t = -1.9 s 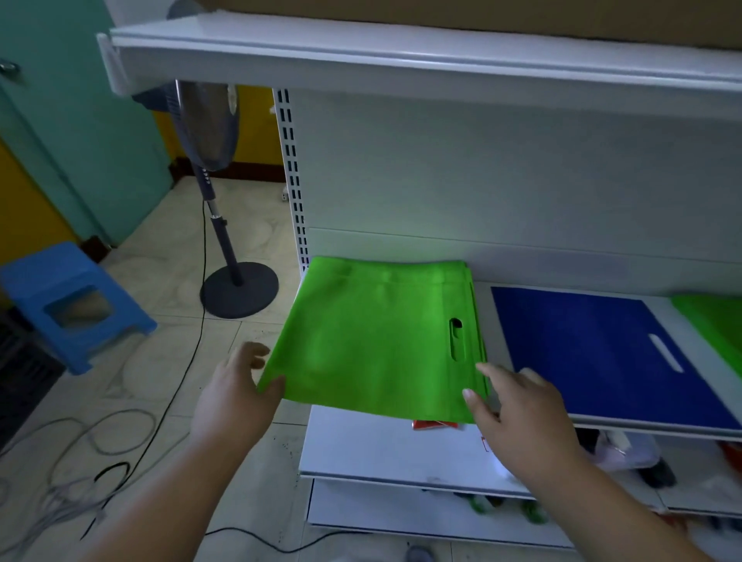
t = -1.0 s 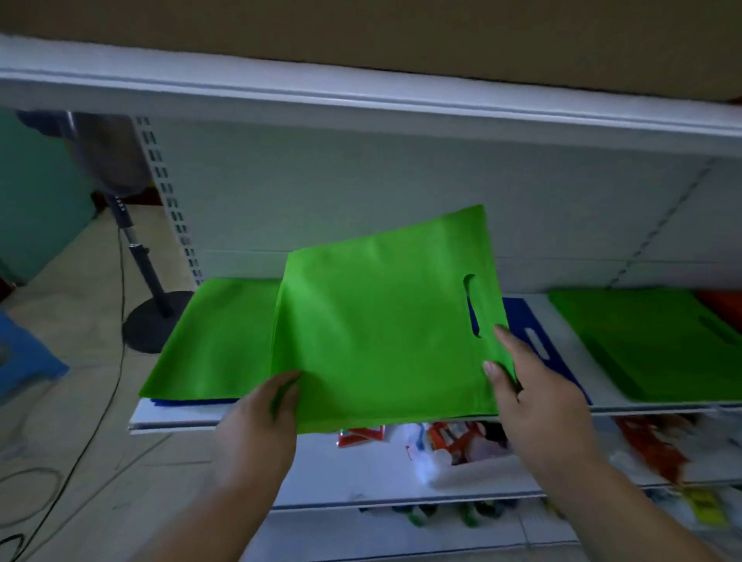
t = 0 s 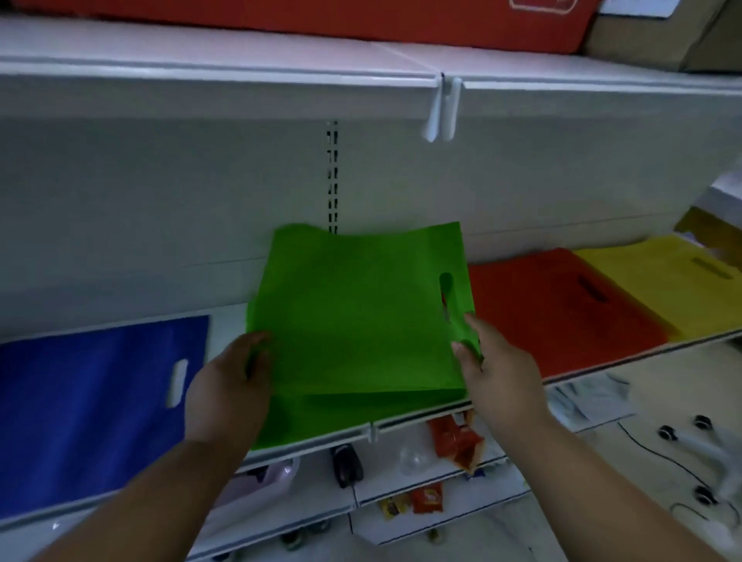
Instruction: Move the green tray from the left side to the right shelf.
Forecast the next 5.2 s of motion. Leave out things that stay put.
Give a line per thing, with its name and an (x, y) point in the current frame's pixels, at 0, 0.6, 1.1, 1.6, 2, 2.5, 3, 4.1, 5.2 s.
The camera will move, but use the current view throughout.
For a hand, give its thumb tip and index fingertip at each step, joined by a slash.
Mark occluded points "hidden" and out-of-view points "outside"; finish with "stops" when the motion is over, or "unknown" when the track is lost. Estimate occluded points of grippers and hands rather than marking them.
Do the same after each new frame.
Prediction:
green fabric bags: (363, 311) (334, 350) (336, 320) (336, 320) (336, 320) (336, 320) (336, 320) (336, 320) hidden
green fabric bags: outside outside outside outside outside outside outside (203, 319) (332, 348)
left hand: (258, 350)/(266, 333) (263, 401)/(266, 397) (221, 435)/(197, 410) outside outside outside outside outside (253, 413)/(260, 394)
right hand: (455, 341)/(465, 308) (430, 355)/(433, 343) (324, 367)/(338, 341) outside outside outside outside (166, 489)/(172, 420) (442, 353)/(439, 345)

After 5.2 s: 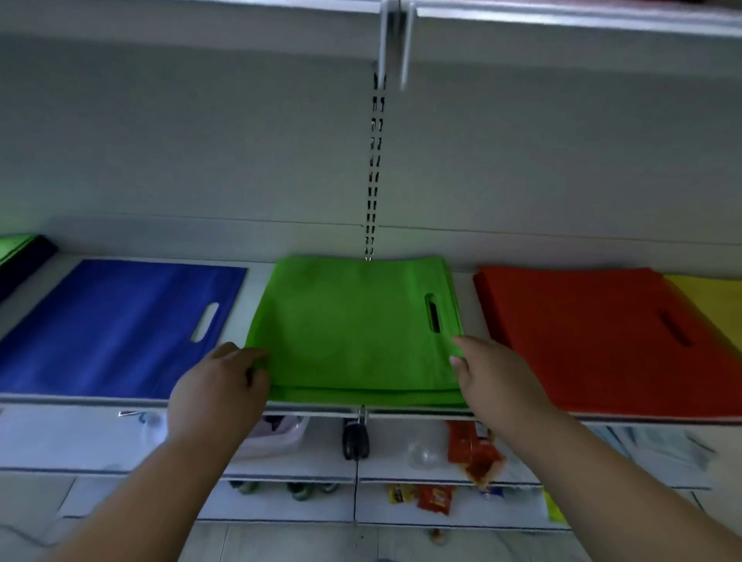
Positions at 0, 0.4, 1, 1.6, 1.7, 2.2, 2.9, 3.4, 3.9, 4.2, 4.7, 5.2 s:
green fabric bags: (359, 324) (357, 325) (383, 289) (383, 289) (383, 289) (383, 289) (383, 289) (383, 289) (383, 289) (383, 289) hidden hidden
green fabric bags: (12, 246) (12, 246) (12, 246) (12, 246) (12, 246) outside outside (149, 269) (336, 277) (355, 288) (355, 327) (355, 302)
left hand: (250, 363)/(263, 349) (260, 375)/(265, 360) outside outside outside outside outside outside (164, 323)/(188, 291) (219, 333)/(236, 305) (257, 373)/(268, 358) (253, 384)/(248, 362)
right hand: (453, 354)/(454, 345) (443, 356)/(454, 357) outside outside outside outside outside (30, 350)/(45, 291) (365, 340)/(384, 294) (420, 334)/(432, 293) (443, 359)/(448, 344) (398, 356)/(414, 325)

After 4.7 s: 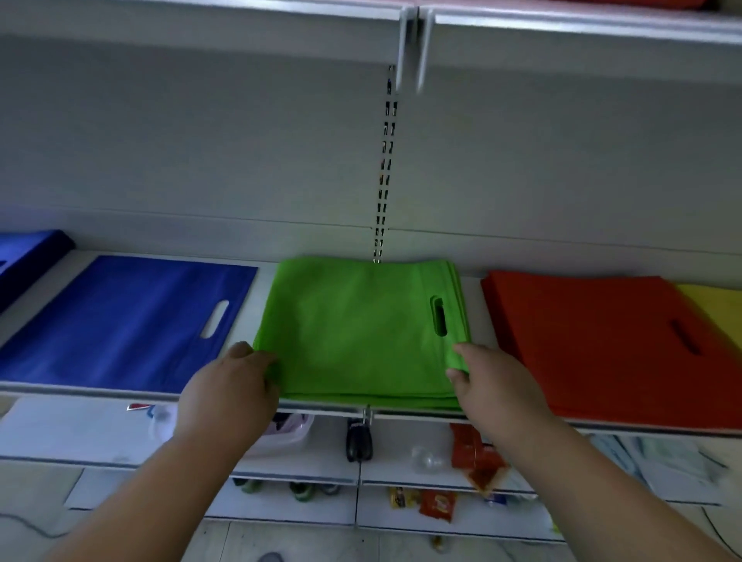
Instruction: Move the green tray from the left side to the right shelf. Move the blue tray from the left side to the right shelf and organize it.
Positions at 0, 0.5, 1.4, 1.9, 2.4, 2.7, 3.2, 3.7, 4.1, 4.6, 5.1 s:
green fabric bags: (362, 328) (363, 303) stops
blue fabric bags: (26, 257) (26, 257) (26, 257) (26, 257) outside outside outside (59, 268) (105, 319) stops
left hand: (265, 370)/(276, 355) (261, 380)/(256, 359) outside outside outside outside outside outside outside/(6, 328) outside outside
right hand: (449, 362)/(455, 346) (404, 356)/(422, 326) outside outside outside outside outside (93, 304)/(123, 273) (175, 344)/(202, 327) (56, 315)/(99, 292) outside

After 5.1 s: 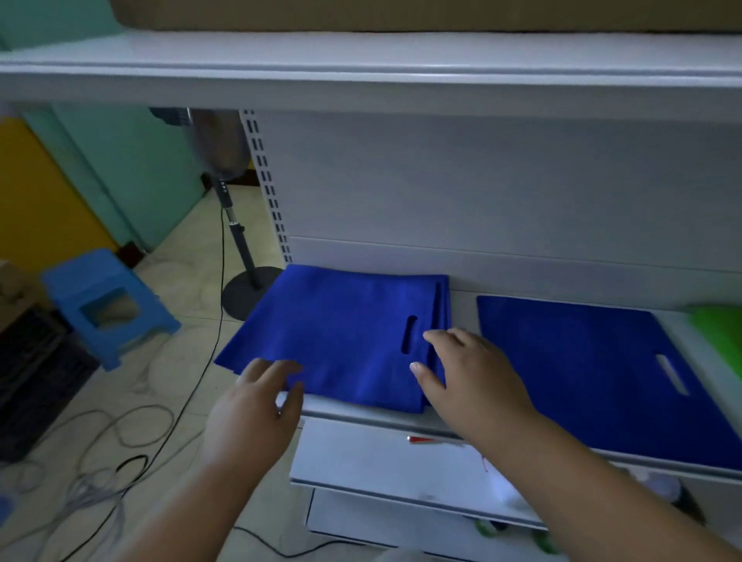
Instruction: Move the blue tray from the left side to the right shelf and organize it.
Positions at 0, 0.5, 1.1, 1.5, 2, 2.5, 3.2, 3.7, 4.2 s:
blue fabric bags: (342, 334) (330, 332) (307, 346) (302, 361) (437, 313) (600, 375) (589, 372) stops
left hand: (296, 382)/(296, 368) (233, 354)/(234, 334) (191, 364)/(208, 341) (191, 395)/(206, 383) (327, 379)/(337, 362) (512, 396)/(514, 378) (484, 416)/(477, 399) (259, 392)/(255, 369) (226, 367)/(229, 347)
right hand: (412, 358)/(423, 331) (377, 382)/(402, 363) (349, 403)/(390, 400) (371, 393)/(378, 353) (557, 376)/(555, 342) (739, 420)/(729, 386) (639, 391)/(640, 350) (396, 353)/(415, 313) (377, 381)/(402, 367)

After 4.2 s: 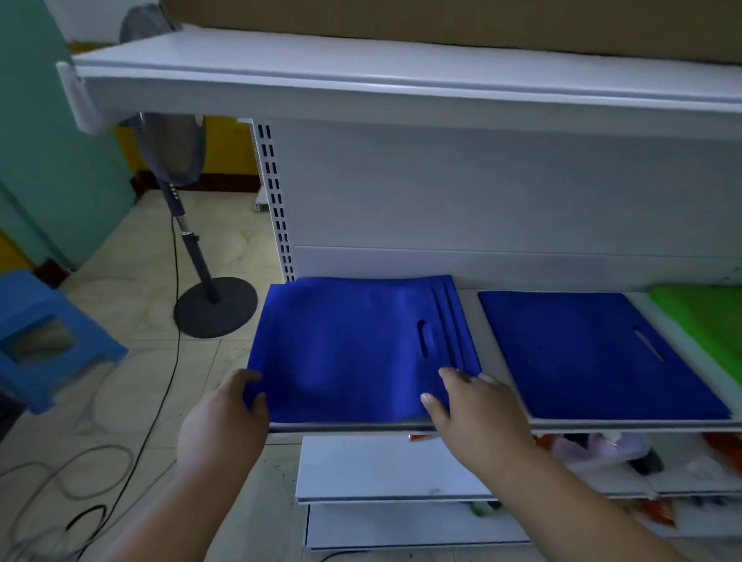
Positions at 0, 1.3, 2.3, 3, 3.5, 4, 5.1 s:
blue fabric bags: (350, 351) (479, 308) (574, 354) (595, 354) (595, 354) (595, 354) hidden
blue fabric bags: hidden (298, 348) (298, 348) (298, 348) (364, 349) (368, 359) (558, 353)
left hand: (257, 392)/(254, 370) (395, 363)/(398, 346) (559, 386)/(543, 385) (347, 419)/(326, 391) (272, 385)/(267, 364) (270, 400)/(278, 387) (542, 380)/(536, 368)
right hand: (425, 386)/(440, 369) (615, 355)/(616, 322) (693, 377)/(693, 358) (509, 347)/(506, 317) (447, 381)/(458, 372) (448, 384)/(463, 342) (695, 371)/(688, 344)

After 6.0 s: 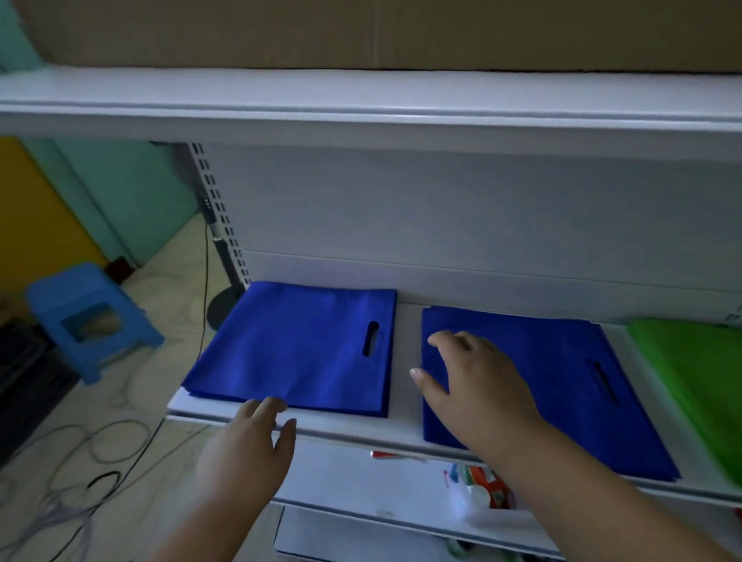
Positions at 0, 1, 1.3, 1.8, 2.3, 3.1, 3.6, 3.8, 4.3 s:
blue fabric bags: (304, 345) (290, 343) (279, 349) (291, 363) (442, 330) (510, 380) (535, 382) stops
left hand: (291, 415)/(284, 403) (183, 370)/(192, 364) (161, 376)/(173, 372) (176, 404)/(191, 398) (344, 395)/(354, 381) (433, 407)/(429, 400) (274, 411)/(266, 392) (216, 390)/(206, 375) (188, 364)/(195, 349)
right hand: (411, 362)/(428, 336) (321, 390)/(353, 402) (309, 389)/(349, 401) (347, 380)/(356, 344) (563, 361)/(563, 335) (613, 418)/(626, 405) (420, 356)/(442, 322) (355, 352)/(382, 324) (324, 387)/(353, 404)

